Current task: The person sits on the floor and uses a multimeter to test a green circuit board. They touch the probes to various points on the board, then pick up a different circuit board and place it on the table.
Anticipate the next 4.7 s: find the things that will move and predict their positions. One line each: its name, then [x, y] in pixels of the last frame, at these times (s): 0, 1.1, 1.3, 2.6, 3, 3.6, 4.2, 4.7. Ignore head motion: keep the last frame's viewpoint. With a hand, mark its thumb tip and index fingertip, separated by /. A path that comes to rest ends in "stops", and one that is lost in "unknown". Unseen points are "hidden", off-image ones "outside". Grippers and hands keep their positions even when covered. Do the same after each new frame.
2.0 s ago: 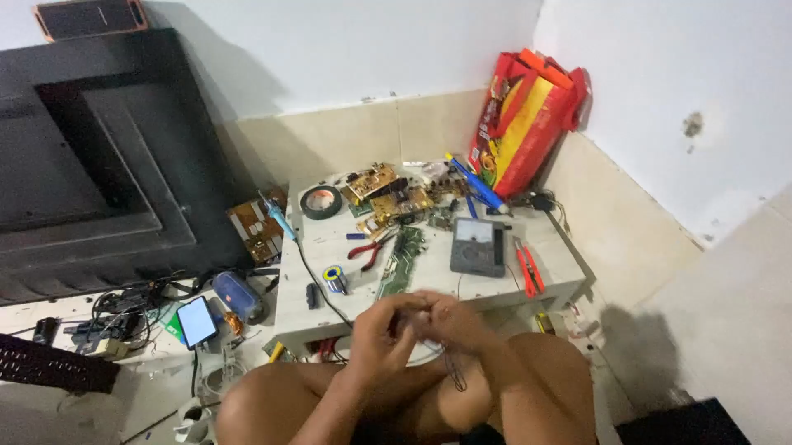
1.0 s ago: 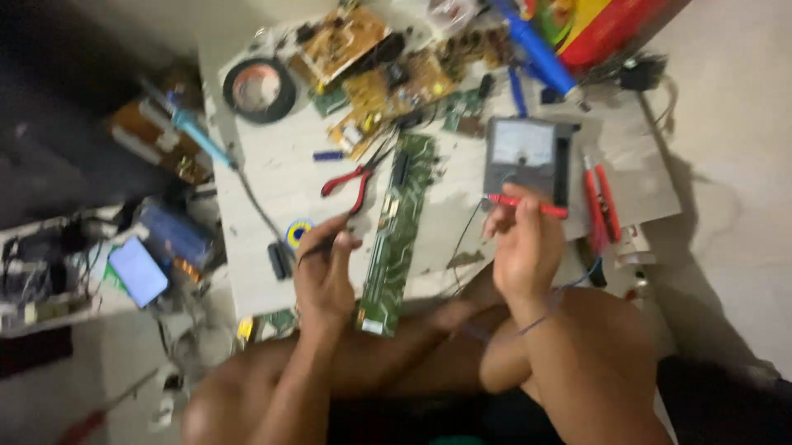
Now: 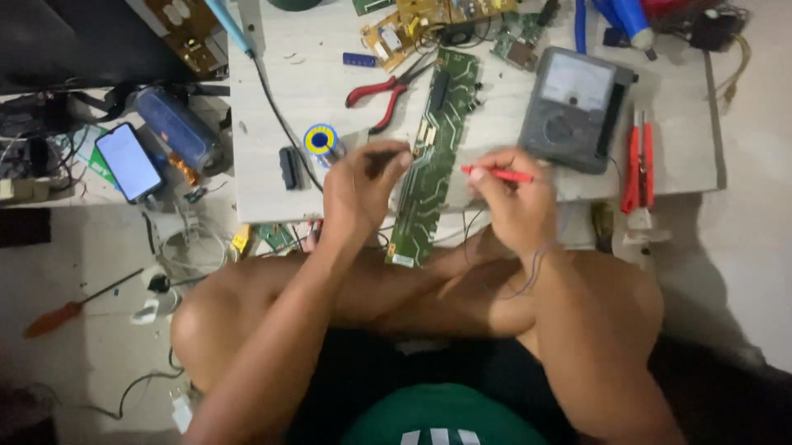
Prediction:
long green circuit board: [433, 158] [433, 158] [433, 158] [433, 158] [433, 158] [433, 158] [439, 141] [460, 172]
red multimeter probe: [499, 174] [478, 175] [473, 183] [496, 93] [506, 95] [427, 3] [514, 76] [606, 166]
black multimeter probe: [384, 157] [393, 161] [393, 158] [403, 151] [402, 148] [406, 140] [395, 142] [409, 156]
left hand: [409, 158]/[405, 148] [407, 158]/[405, 154] [404, 154]/[408, 142] [440, 205]/[419, 162] [435, 204]/[412, 153] [436, 195]/[415, 142] [431, 203]/[409, 139] [433, 228]/[427, 158]
right hand: [474, 171]/[475, 163] [458, 172]/[457, 167] [452, 179]/[450, 171] [472, 124]/[481, 95] [493, 119]/[492, 102] [391, 33]/[396, 16] [477, 97]/[488, 77] [571, 174]/[589, 156]

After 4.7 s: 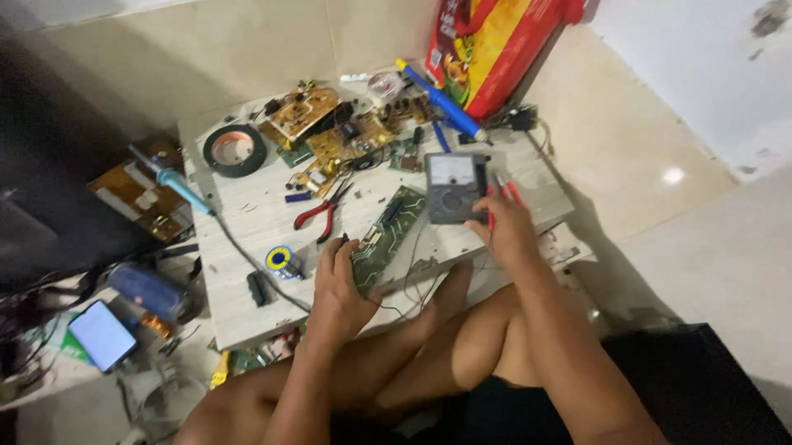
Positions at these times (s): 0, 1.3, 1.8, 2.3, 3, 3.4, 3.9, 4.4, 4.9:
long green circuit board: [385, 241] [387, 242] [389, 240] [389, 240] [389, 240] [389, 240] [374, 242] [368, 248] [375, 248]
red multimeter probe: [490, 210] [524, 202] [504, 204] [510, 205] [444, 241] [431, 245] [403, 251] [404, 223] [405, 220]
black multimeter probe: [344, 241] [369, 234] [258, 252] [256, 241] [245, 230] [275, 225] [270, 238] [261, 242] [245, 232]
grey analog multimeter: [457, 188] [481, 180] stops
left hand: [380, 290]/[357, 238] [367, 269]/[379, 234] [298, 260]/[258, 238] [285, 255]/[259, 227] [269, 239]/[240, 213] [314, 238]/[269, 208] [290, 242]/[265, 220] [277, 238]/[265, 227] [261, 230]/[242, 215]
right hand: [471, 223]/[477, 207] [498, 210]/[506, 194] [482, 211]/[487, 196] [487, 209]/[491, 199] [429, 254]/[426, 244] [417, 255]/[413, 248] [397, 262]/[390, 253] [399, 254]/[393, 229] [399, 257]/[392, 229]

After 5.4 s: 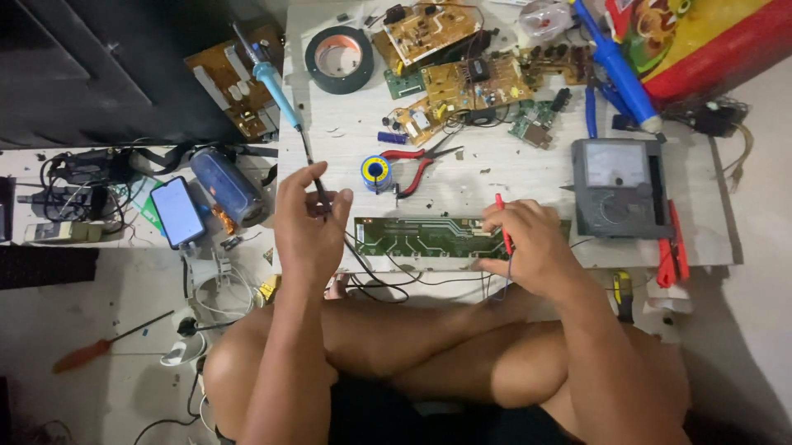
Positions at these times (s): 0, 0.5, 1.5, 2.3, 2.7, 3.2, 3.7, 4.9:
long green circuit board: [458, 237] [453, 244] [471, 248] [472, 235] [470, 232] [466, 223] [464, 242] [464, 242]
red multimeter probe: [504, 224] [494, 235] [608, 216] [650, 220] [648, 214] [639, 209] [614, 212] [600, 207]
black multimeter probe: [318, 189] [345, 194] [576, 211] [615, 213] [613, 208] [603, 203] [583, 208] [567, 209]
left hand: [342, 192]/[319, 169] [360, 195]/[350, 172] [503, 276]/[460, 218] [509, 224]/[470, 169] [541, 246]/[504, 186] [459, 239]/[451, 207] [453, 190]/[450, 188] [464, 190]/[464, 186]
right hand: [477, 265]/[487, 231] [482, 273]/[482, 244] [573, 205]/[585, 213] [607, 209]/[625, 205] [604, 204]/[621, 200] [593, 201]/[612, 196] [573, 208]/[590, 206] [563, 206]/[579, 207]

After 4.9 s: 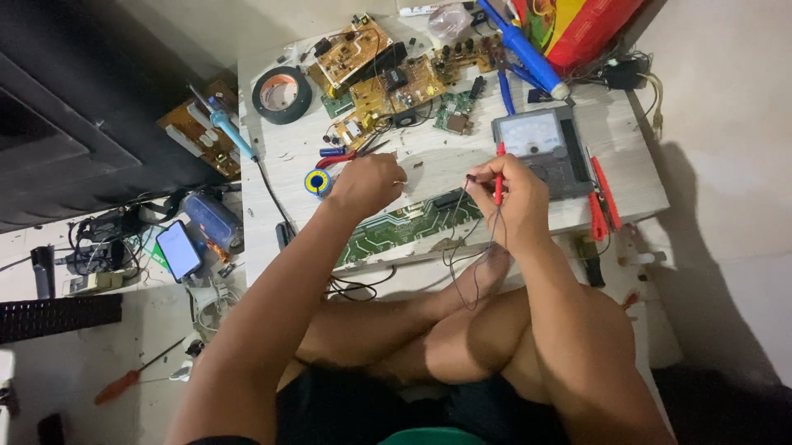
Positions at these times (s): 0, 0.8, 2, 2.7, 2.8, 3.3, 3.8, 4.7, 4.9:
red multimeter probe: [499, 173] [497, 176] [492, 177] [495, 174] [493, 173] [496, 174] [498, 176] [454, 204] [441, 199]
black multimeter probe: [471, 180] [470, 181] [466, 182] [469, 179] [467, 179] [469, 178] [471, 181] [333, 234] [312, 231]
left hand: [402, 183]/[404, 180] [396, 186]/[400, 182] [405, 184]/[397, 184] [393, 176]/[391, 175] [394, 173]/[392, 175] [407, 185]/[408, 163] [429, 251]/[401, 204] [344, 233]/[347, 220] [320, 228]/[323, 219]
right hand: [468, 179]/[480, 177] [467, 180]/[478, 179] [460, 182]/[474, 183] [465, 179]/[478, 180] [463, 178]/[476, 180] [467, 181]/[480, 180] [468, 183]/[479, 180] [430, 219]/[440, 210] [423, 218]/[429, 205]

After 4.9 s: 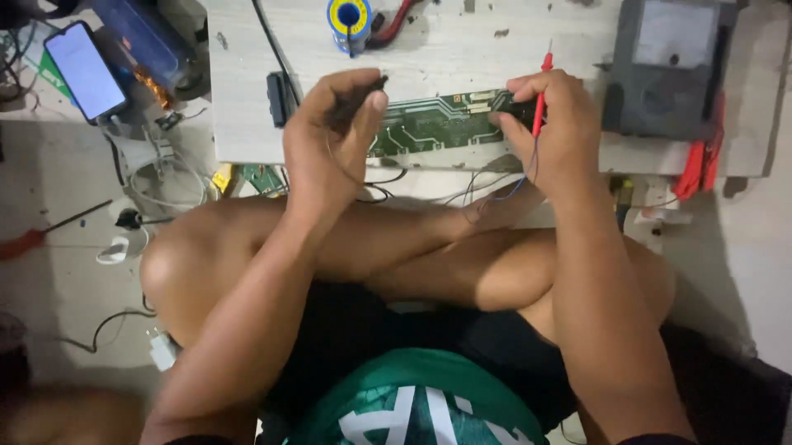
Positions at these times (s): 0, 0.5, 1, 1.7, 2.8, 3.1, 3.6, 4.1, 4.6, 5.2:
long green circuit board: [439, 124] [459, 75] stops
red multimeter probe: [542, 95] [527, 121] [506, 113] [499, 114] [502, 116] [501, 113] [503, 117] [507, 121] [520, 110] [521, 105]
black multimeter probe: [359, 99] [406, 128] [422, 120] [425, 114] [427, 111] [426, 112] [424, 113] [427, 112] [455, 145] [431, 126]
left hand: [378, 98]/[378, 83] [434, 128]/[423, 112] [444, 109]/[435, 108] [445, 105]/[437, 95] [445, 102]/[445, 79] [444, 105]/[444, 82] [444, 106]/[441, 87] [450, 103]/[445, 97] [479, 142]/[478, 126] [447, 120]/[456, 92]
right hand: [497, 115]/[525, 100] [510, 99]/[495, 85] [486, 102]/[489, 92] [481, 102]/[483, 97] [485, 104]/[484, 100] [483, 100]/[484, 97] [489, 106]/[486, 102] [489, 109]/[487, 103] [504, 97]/[505, 91] [502, 92]/[504, 88]

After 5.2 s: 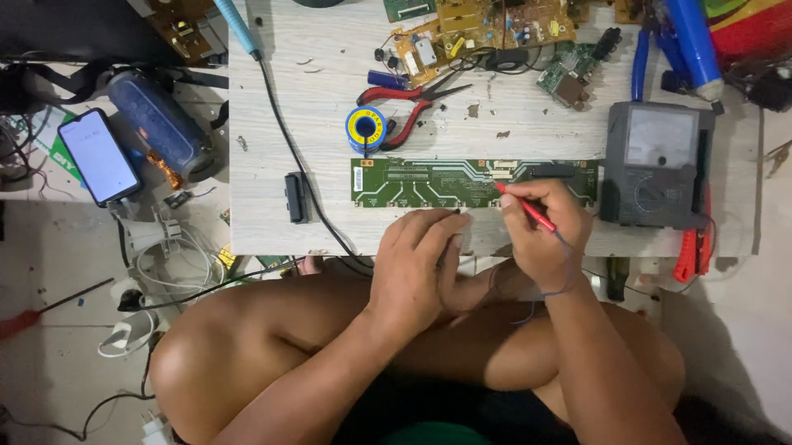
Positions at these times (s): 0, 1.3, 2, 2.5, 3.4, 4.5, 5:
long green circuit board: [475, 183] [460, 189] [430, 199] stops
red multimeter probe: [526, 206] [583, 186] [570, 219] [540, 226] [528, 218] [528, 217] [548, 219]
black multimeter probe: [448, 241] [467, 241] [453, 227] [452, 232] [453, 228] stops
left hand: [462, 235]/[470, 211] [487, 244]/[493, 217] [470, 224]/[468, 209] [470, 221]/[475, 201] stops
right hand: [507, 194]/[509, 190] [570, 169]/[570, 165] [545, 205]/[546, 202] [521, 214]/[523, 210] [512, 210]/[511, 204] [514, 211]/[514, 204] [531, 211]/[531, 204]

